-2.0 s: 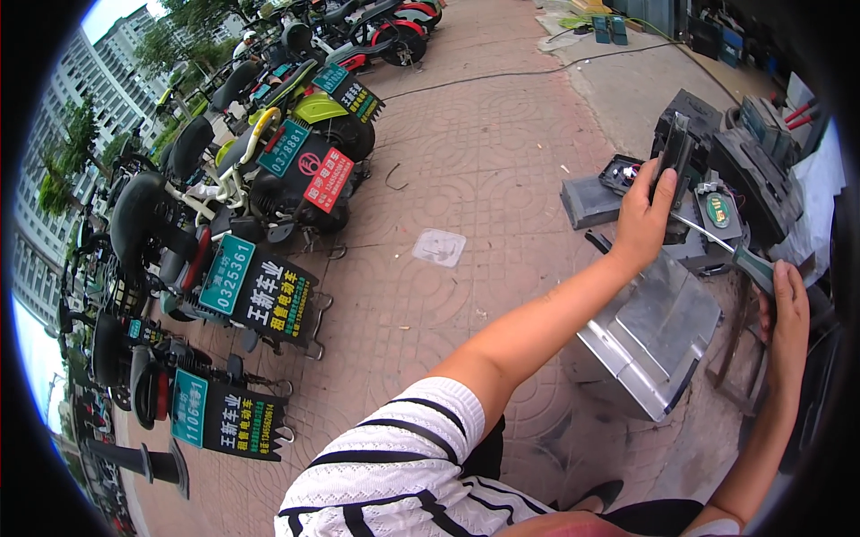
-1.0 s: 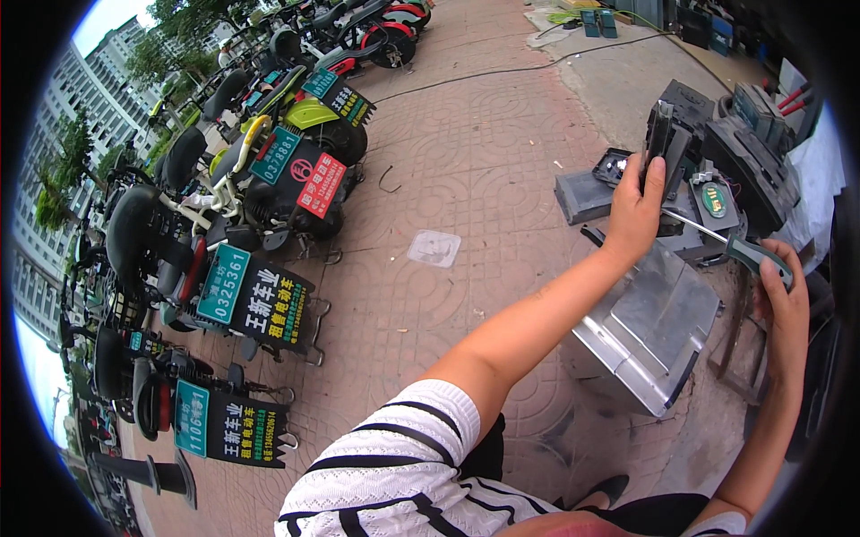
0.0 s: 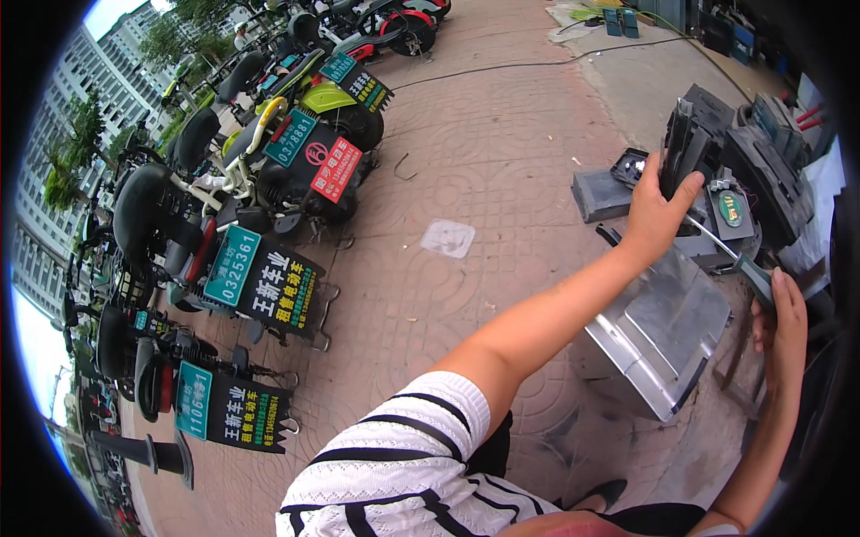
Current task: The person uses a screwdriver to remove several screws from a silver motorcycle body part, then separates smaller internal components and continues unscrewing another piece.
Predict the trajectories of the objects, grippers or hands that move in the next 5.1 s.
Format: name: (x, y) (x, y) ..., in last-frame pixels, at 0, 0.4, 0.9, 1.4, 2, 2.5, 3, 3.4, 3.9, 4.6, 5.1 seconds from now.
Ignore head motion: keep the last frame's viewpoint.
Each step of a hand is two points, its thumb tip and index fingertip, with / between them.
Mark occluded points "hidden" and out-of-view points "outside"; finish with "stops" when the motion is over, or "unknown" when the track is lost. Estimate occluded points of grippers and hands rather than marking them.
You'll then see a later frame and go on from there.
green-handled screwdriver: (746, 266) (743, 262) (742, 261) (738, 269) (724, 271) (730, 270) (731, 270) stops
black plastic handle: (681, 145) (674, 143) (663, 154) (663, 155) (663, 142) (660, 135) (662, 134) (669, 135) stops
thin metal rod: hidden (653, 155) (638, 147) (636, 147) (641, 152) (641, 147) (643, 146) (648, 150) stops
left hand: (696, 173)/(684, 156) (684, 168)/(677, 162) (658, 149)/(672, 158) (658, 150)/(669, 157) (662, 153)/(668, 174) (664, 152)/(667, 168) (666, 154)/(669, 164) (672, 159)/(673, 166) (678, 161)/(677, 165) (680, 163)/(675, 163) (681, 163)/(674, 156)
right hand: (775, 272)/(767, 275) (758, 292)/(770, 271) (759, 286)/(763, 271) (752, 298)/(761, 288) (753, 302)/(753, 286) (742, 311)/(754, 284) (740, 302)/(749, 284) (747, 296)/(743, 298) (789, 271)/(756, 275) (773, 284)/(760, 276) (756, 291)/(740, 302)

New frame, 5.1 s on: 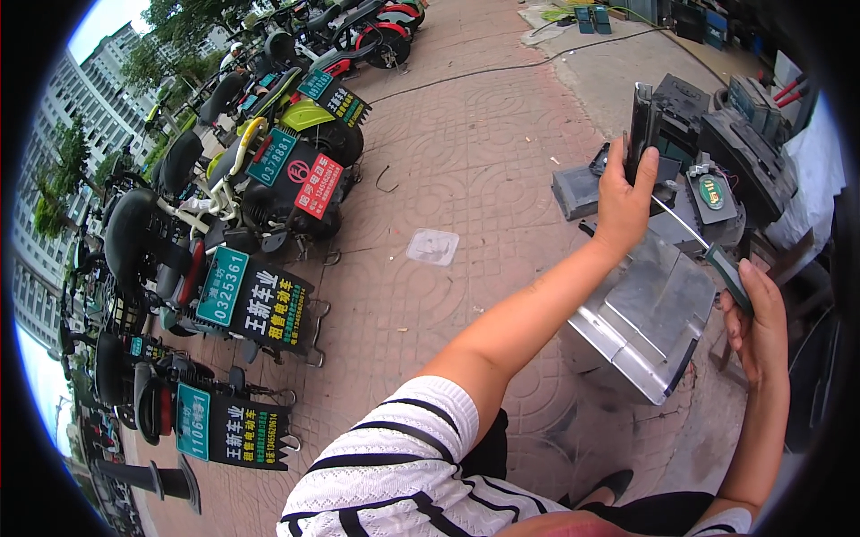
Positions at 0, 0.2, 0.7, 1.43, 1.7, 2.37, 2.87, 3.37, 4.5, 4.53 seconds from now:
green-handled screwdriver: (715, 256) (720, 254) (721, 252) (719, 257) (728, 250) (713, 260) (719, 246) (775, 275) (732, 248) (733, 247)
black plastic handle: (644, 128) (647, 128) (647, 126) (648, 125) (648, 129) (644, 131) (636, 131) (643, 159) (654, 171) (656, 171)
left hand: (652, 151)/(646, 145) (654, 153)/(648, 147) (654, 150)/(645, 145) (660, 150)/(654, 143) (658, 151)/(652, 144) (654, 151)/(643, 143) (646, 145)/(644, 148) (630, 140)/(649, 154) (641, 144)/(660, 164) (643, 145)/(662, 165)
right hand: (741, 267)/(726, 281) (736, 271)/(738, 257) (748, 261)/(738, 266) (754, 259)/(732, 274) (751, 259)/(746, 252) (739, 267)/(726, 275) (734, 274)/(746, 246) (808, 240)/(797, 239) (728, 208)/(722, 214) (725, 209)/(720, 215)

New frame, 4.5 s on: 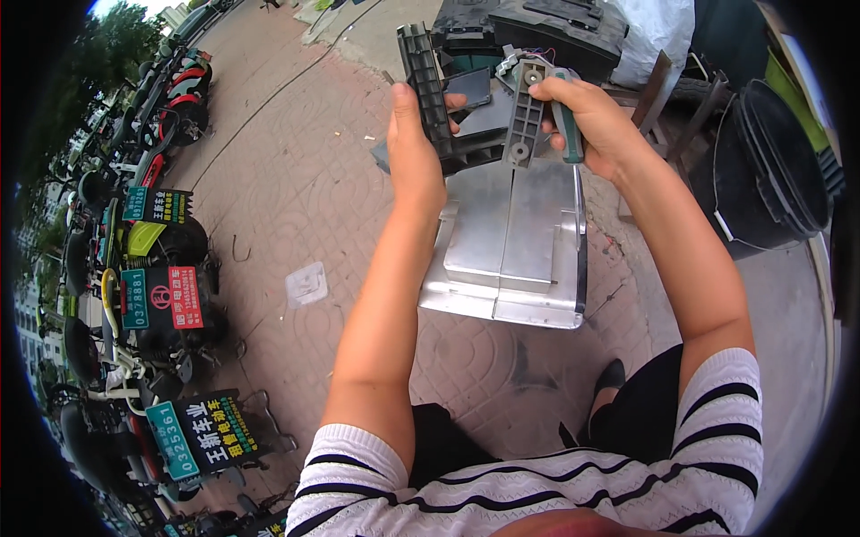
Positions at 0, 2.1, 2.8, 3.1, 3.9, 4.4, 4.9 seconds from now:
green-handled screwdriver: (567, 121) hidden hidden (810, 212) (532, 262) (579, 282) (591, 283)
thin metal rod: (390, 79) (432, 97) (439, 101) (462, 86) (463, 85) (412, 120) (334, 191)
left hand: (396, 87)/(439, 89) (455, 99)/(472, 116) (456, 102)/(471, 121) (467, 99)/(481, 106) (452, 101)/(463, 105) (396, 99)/(398, 98) (346, 189)/(348, 191)

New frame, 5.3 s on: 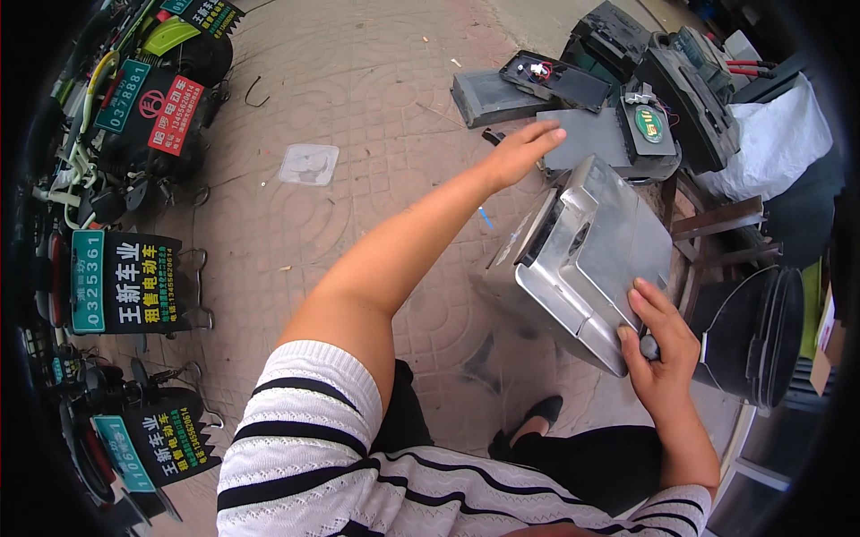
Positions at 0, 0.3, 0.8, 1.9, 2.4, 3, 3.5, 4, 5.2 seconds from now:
green-handled screwdriver: (649, 345) (648, 346) hidden hidden (665, 349) (674, 359) (672, 267) (616, 212) (405, 160)
silver battery case: (589, 262) (585, 263) (590, 274) (573, 261) (574, 269) (574, 289) (555, 266) (514, 242) (417, 257)
left hand: (559, 132)/(555, 126) (586, 147)/(592, 164) (547, 213)/(518, 191) (514, 156)/(519, 159) (525, 159)/(539, 179) (488, 209)/(506, 223) (479, 226)/(458, 212) (425, 182)/(419, 185) (296, 232)/(308, 230)
right hand: (626, 329)/(635, 295) (625, 334)/(635, 304) (676, 311)/(677, 289) (667, 259)/(661, 245) (621, 360)/(675, 296) (637, 370)/(666, 324) (663, 238)/(661, 198) (592, 147)/(585, 137) (390, 171)/(407, 158)

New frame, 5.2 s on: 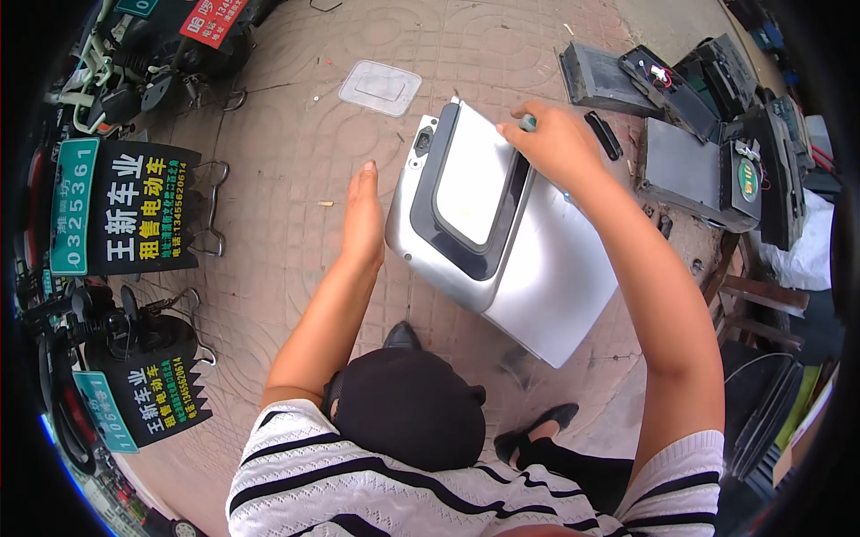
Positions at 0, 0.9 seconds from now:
green-handled screwdriver: (527, 124) (466, 67)
silver battery case: (500, 235) (494, 206)
left hand: (363, 168)/(373, 166) (439, 178)/(414, 155)
right hand: (509, 131)/(526, 120) (488, 34)/(491, 33)

